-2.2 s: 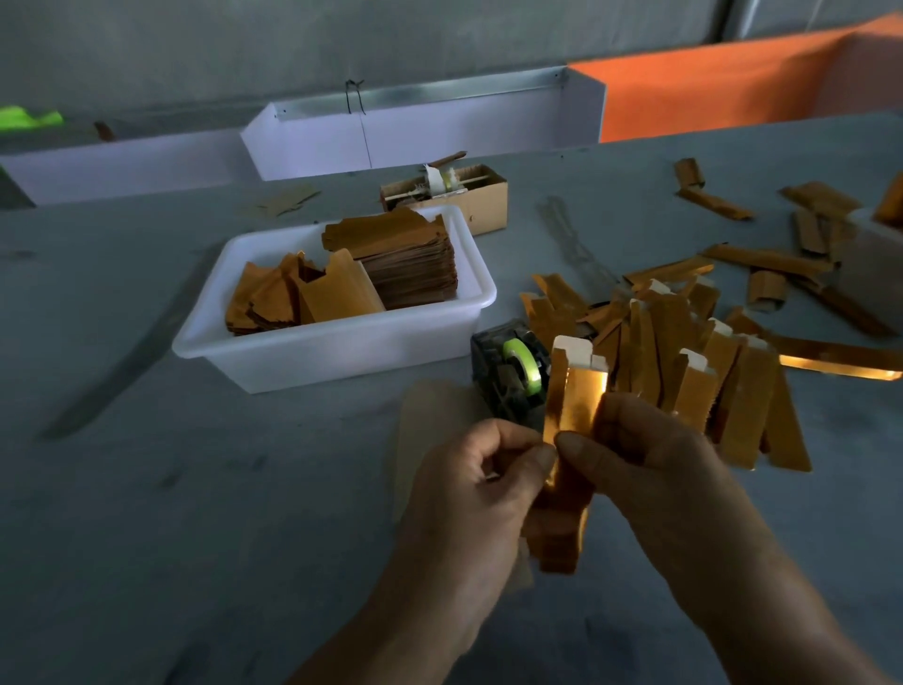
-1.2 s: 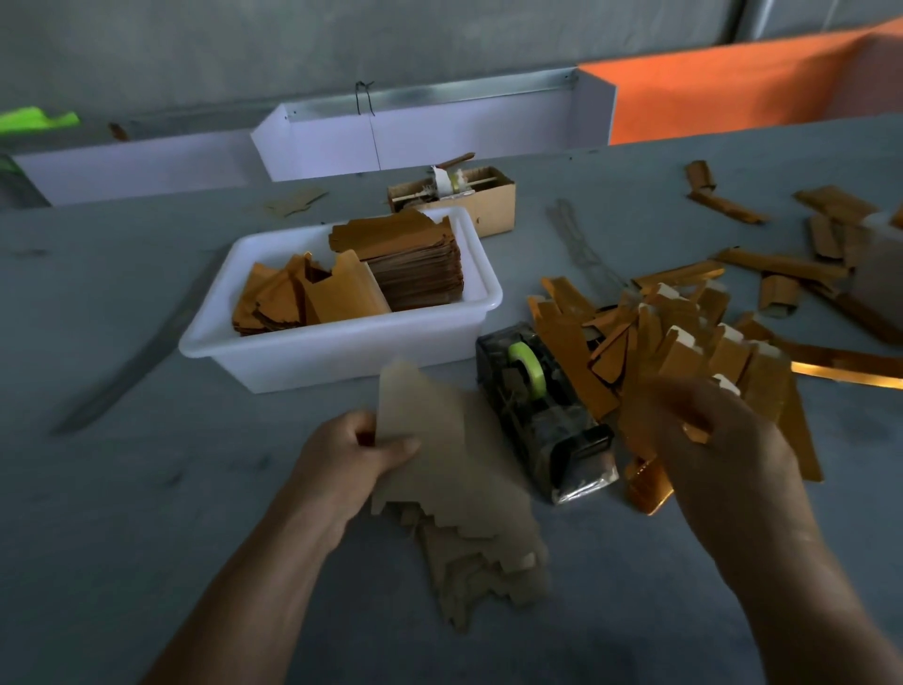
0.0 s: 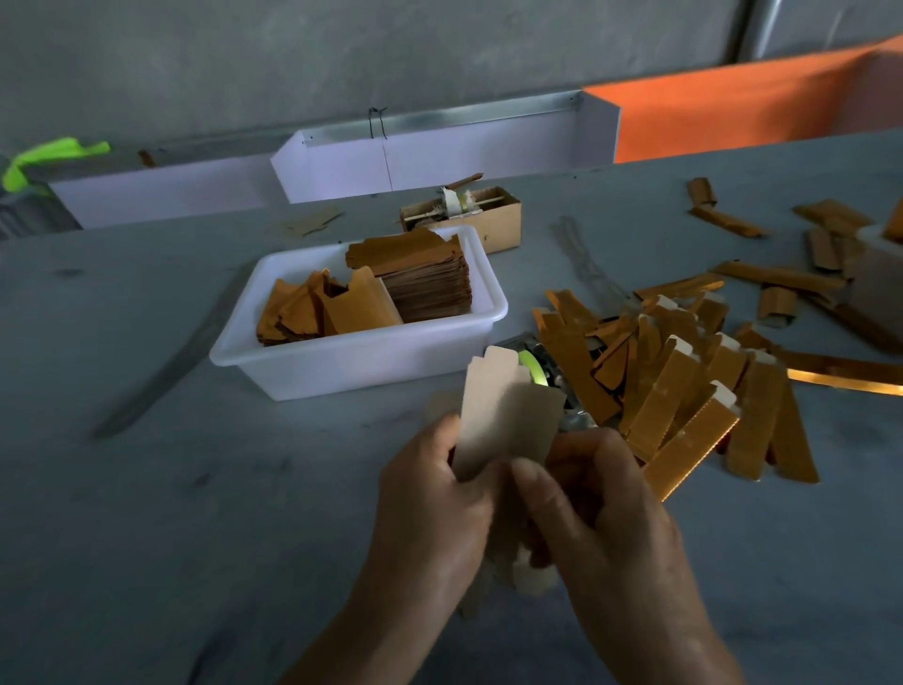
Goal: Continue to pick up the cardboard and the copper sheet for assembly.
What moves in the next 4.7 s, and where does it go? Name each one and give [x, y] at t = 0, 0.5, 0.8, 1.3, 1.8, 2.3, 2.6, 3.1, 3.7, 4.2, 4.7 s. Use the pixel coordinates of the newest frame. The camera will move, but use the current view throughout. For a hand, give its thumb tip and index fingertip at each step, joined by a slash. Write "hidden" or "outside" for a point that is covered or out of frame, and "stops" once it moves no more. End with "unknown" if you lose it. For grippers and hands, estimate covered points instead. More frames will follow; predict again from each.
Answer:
copper foil cardboard sleeve: [505, 438] [533, 504] [544, 529] [533, 506] [561, 477] [540, 528] [531, 494] [522, 439] [545, 426] [550, 423] [560, 426]
left hand: [526, 451]/[515, 433] [527, 478]/[554, 478] [535, 490]/[531, 499] [522, 483]/[529, 470] [538, 558]/[530, 531] [544, 513]/[542, 512] [536, 493]/[536, 494] [524, 444]/[532, 444] [543, 429]/[551, 425] [547, 426]/[553, 423] [560, 424]/[566, 421]
right hand: [516, 469]/[533, 464] [559, 471]/[554, 454] [551, 488]/[527, 478] [536, 471]/[520, 466] [533, 484]/[522, 472] [552, 462]/[547, 489] [587, 423]/[553, 454] [566, 417]/[570, 421] [585, 412]/[561, 421] [585, 442]/[585, 458] [589, 453]/[592, 452]

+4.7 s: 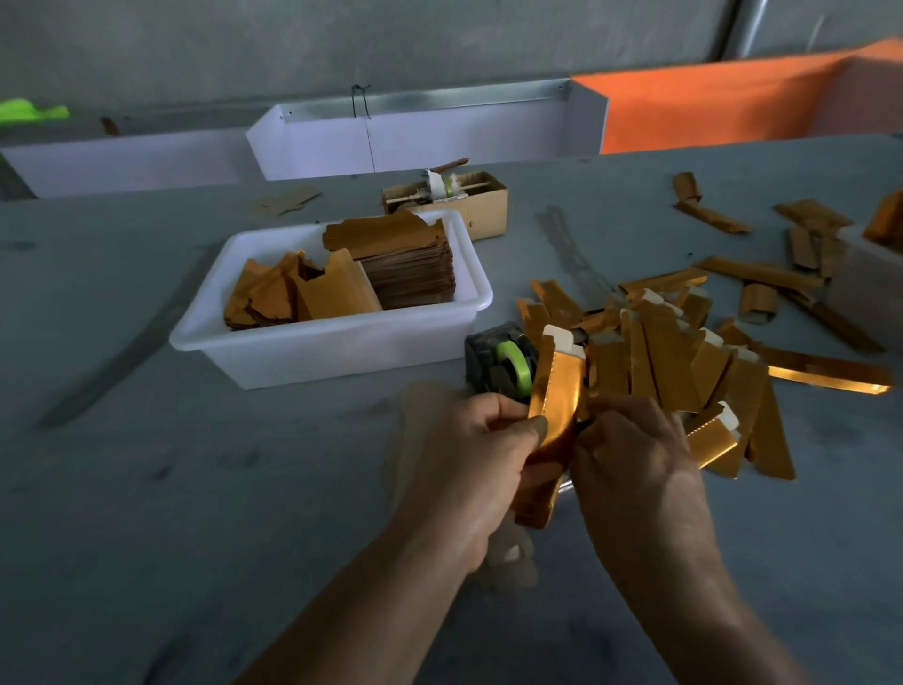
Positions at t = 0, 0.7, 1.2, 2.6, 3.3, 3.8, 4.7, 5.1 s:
copper foil cardboard sleeve: [550, 424] [555, 454] [553, 466] [634, 385] [660, 400] stops
copper foil cardboard sleeve: hidden hidden hidden [449, 452] [422, 431] [479, 467] [490, 468] [476, 467]
left hand: [545, 419]/[551, 416] [546, 446]/[552, 440] [551, 461]/[562, 458] [427, 411]/[400, 413] [416, 427]/[412, 429] [482, 458]/[487, 422] [511, 441]/[494, 426] [503, 432]/[508, 458]
right hand: [573, 449]/[577, 448] [569, 453]/[548, 451] [553, 451]/[574, 382] [643, 353]/[641, 344] [607, 402]/[600, 383] [511, 462]/[523, 402] [511, 455]/[516, 443] [513, 454]/[491, 441]

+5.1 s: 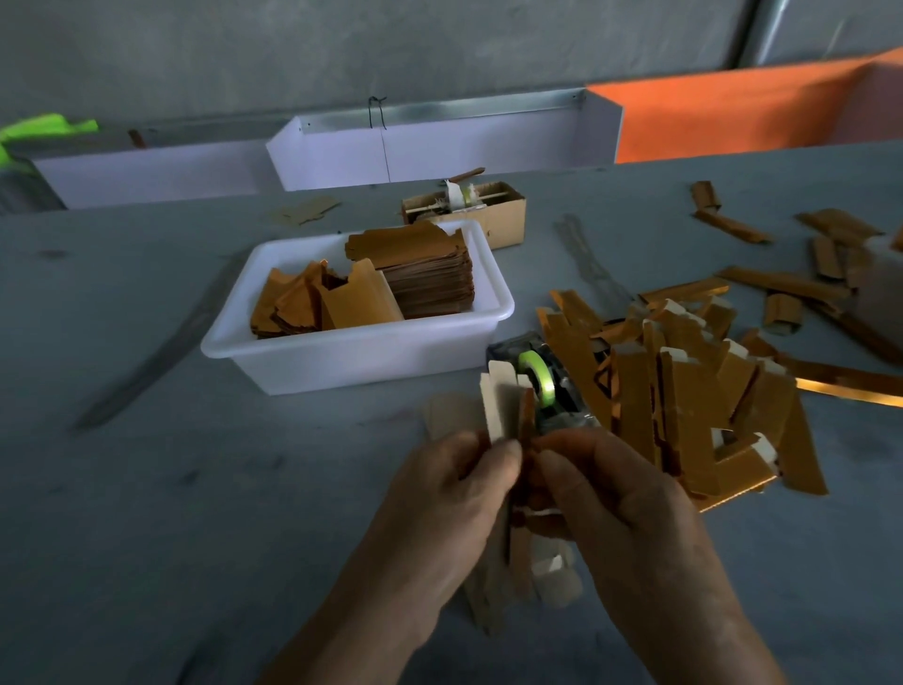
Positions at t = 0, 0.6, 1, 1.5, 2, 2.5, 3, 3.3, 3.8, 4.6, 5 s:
copper foil cardboard sleeve: [508, 477] [551, 504] [560, 466] [569, 485] [521, 465] [513, 452] [545, 445] [545, 448] [544, 442] [559, 445] [555, 441]
left hand: [533, 443]/[536, 469] [555, 476]/[550, 460] [513, 514]/[520, 451] [536, 507]/[556, 474] [500, 458]/[507, 473] [497, 441]/[503, 455] [523, 435]/[533, 447] [522, 435]/[529, 446] [523, 432]/[531, 446] [541, 421]/[545, 430] [536, 422]/[538, 425]
right hand: [545, 466]/[520, 451] [564, 470]/[537, 457] [548, 460]/[532, 460] [567, 455]/[556, 474] [656, 410]/[637, 423] [587, 436]/[579, 442] [557, 430]/[557, 444] [595, 427]/[568, 442] [572, 464]/[576, 477] [580, 476]/[584, 462] [577, 473]/[581, 485]

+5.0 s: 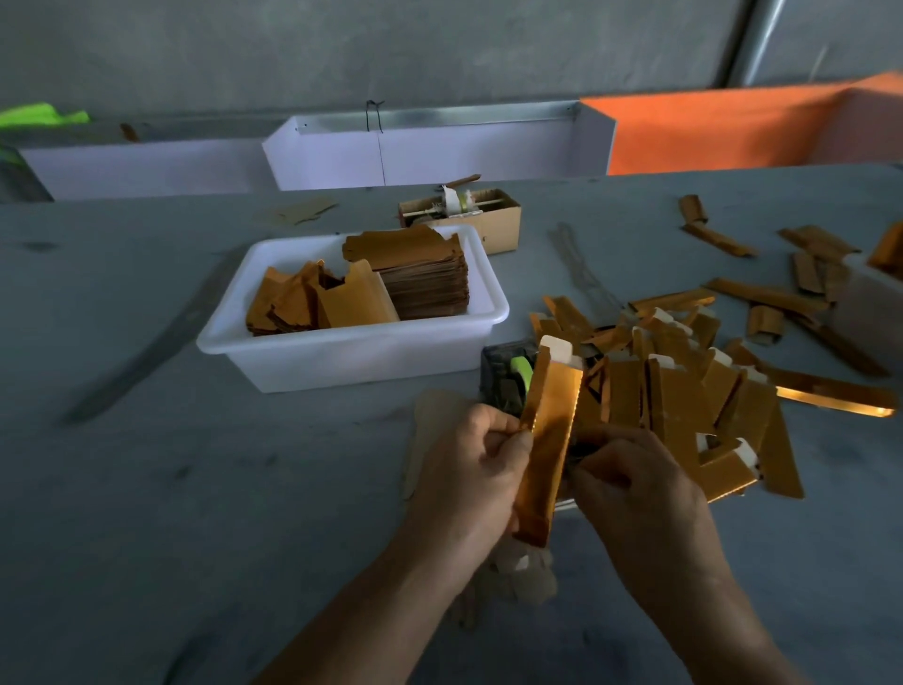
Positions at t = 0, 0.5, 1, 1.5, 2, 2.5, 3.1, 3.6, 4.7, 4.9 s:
copper foil cardboard sleeve: [546, 441] [555, 435] [566, 447] [559, 455] [560, 466] [563, 474] [572, 460] [573, 455] [605, 431] [689, 414]
left hand: [528, 422]/[530, 426] [538, 430]/[536, 443] [549, 435]/[550, 447] [547, 439]/[553, 444] [558, 456]/[562, 460] [558, 467]/[569, 475] [552, 458]/[564, 474] [547, 455]/[563, 465] [444, 437]/[441, 438] [432, 452]/[389, 443]
right hand: [567, 473]/[570, 485] [557, 479]/[561, 489] [597, 469]/[595, 478] [591, 489]/[555, 470] [558, 469]/[589, 383] [556, 480]/[577, 397] [549, 467]/[588, 396] [561, 476]/[550, 451] [609, 424]/[591, 411] [711, 353]/[717, 351]

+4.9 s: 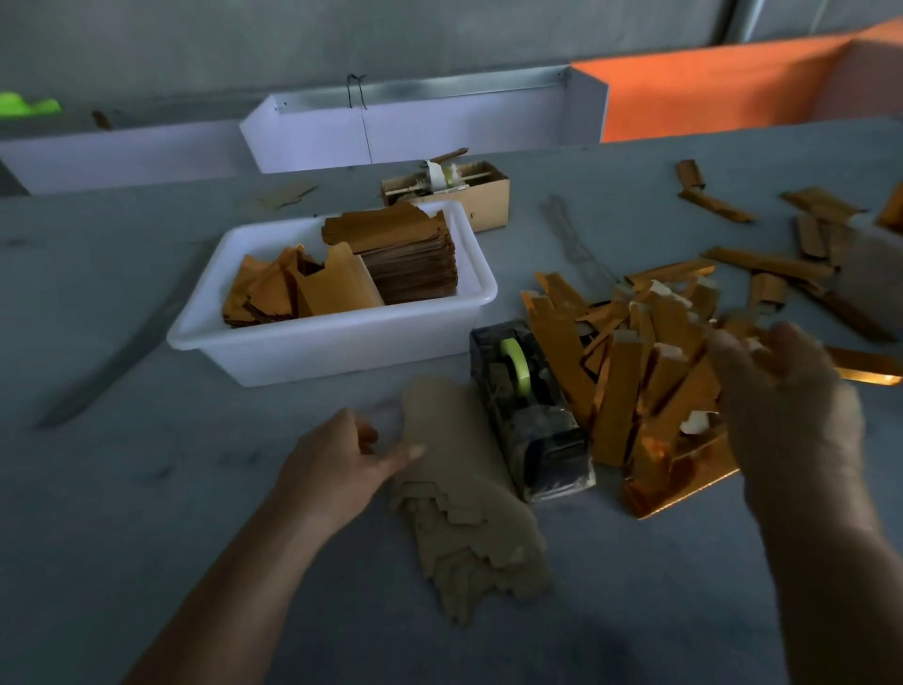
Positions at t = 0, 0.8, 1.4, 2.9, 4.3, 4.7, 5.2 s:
copper foil cardboard sleeve: [449, 445] [444, 411] [480, 415] [512, 492] [553, 485] [506, 486] [499, 442]
left hand: [422, 442]/[378, 434] [398, 429]/[409, 445] [433, 443]/[431, 451] [531, 465]/[544, 464] [526, 484]/[531, 472] [494, 475]/[497, 499] [482, 429]/[495, 447]
right hand: [715, 326]/[721, 323] [578, 421]/[565, 403] [563, 425]/[533, 397] [550, 461]/[538, 434] [580, 414]/[558, 455] [644, 389]/[606, 415] [549, 414]/[549, 424]

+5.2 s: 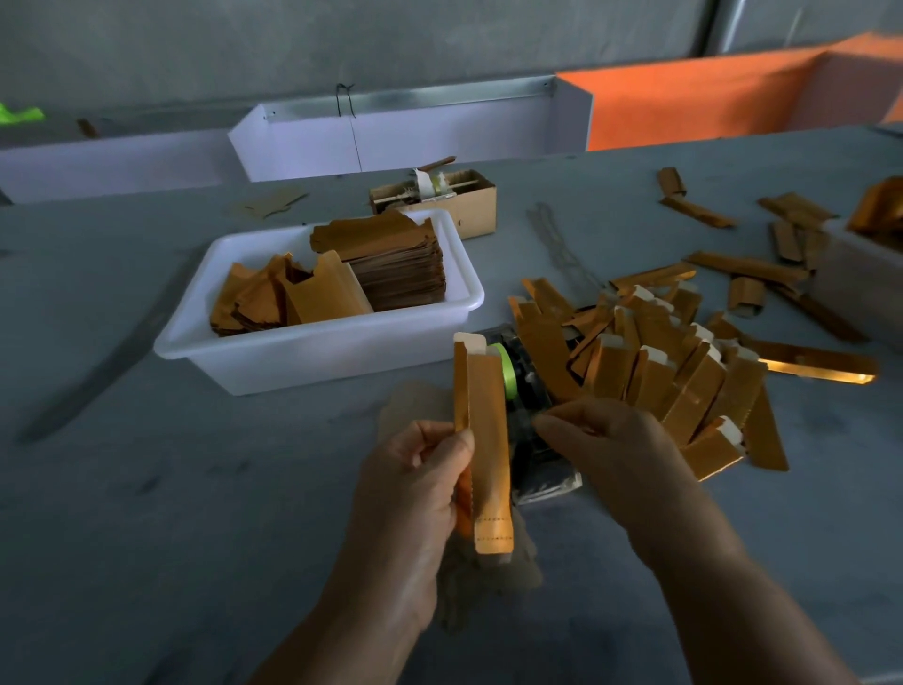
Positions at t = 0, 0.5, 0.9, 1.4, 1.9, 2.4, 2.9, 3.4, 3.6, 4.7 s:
copper foil cardboard sleeve: [484, 445] [512, 446] [508, 446] [530, 442] [528, 443] [540, 458] [541, 470] [549, 442] [535, 434] [699, 382]
flat die-cut cardboard blank: [416, 407] [416, 407] [416, 407] [416, 407] [416, 407] [416, 407] [416, 407] [416, 407] [416, 407] [420, 459]
left hand: [468, 433]/[481, 451] [500, 430]/[511, 448] [493, 429]/[507, 448] [516, 417]/[524, 426] [522, 421]/[528, 423] [530, 445]/[543, 450] [540, 464]/[557, 468] [535, 446]/[556, 471] [519, 442]/[537, 462] [410, 459]/[371, 429]
right hand: [533, 417]/[533, 427] [535, 417]/[520, 426] [544, 442]/[544, 456] [543, 458]/[543, 468] [592, 430]/[588, 437] [544, 458]/[522, 434] [535, 465]/[566, 419] [530, 443]/[566, 408] [515, 452]/[582, 430] [610, 419]/[612, 386]

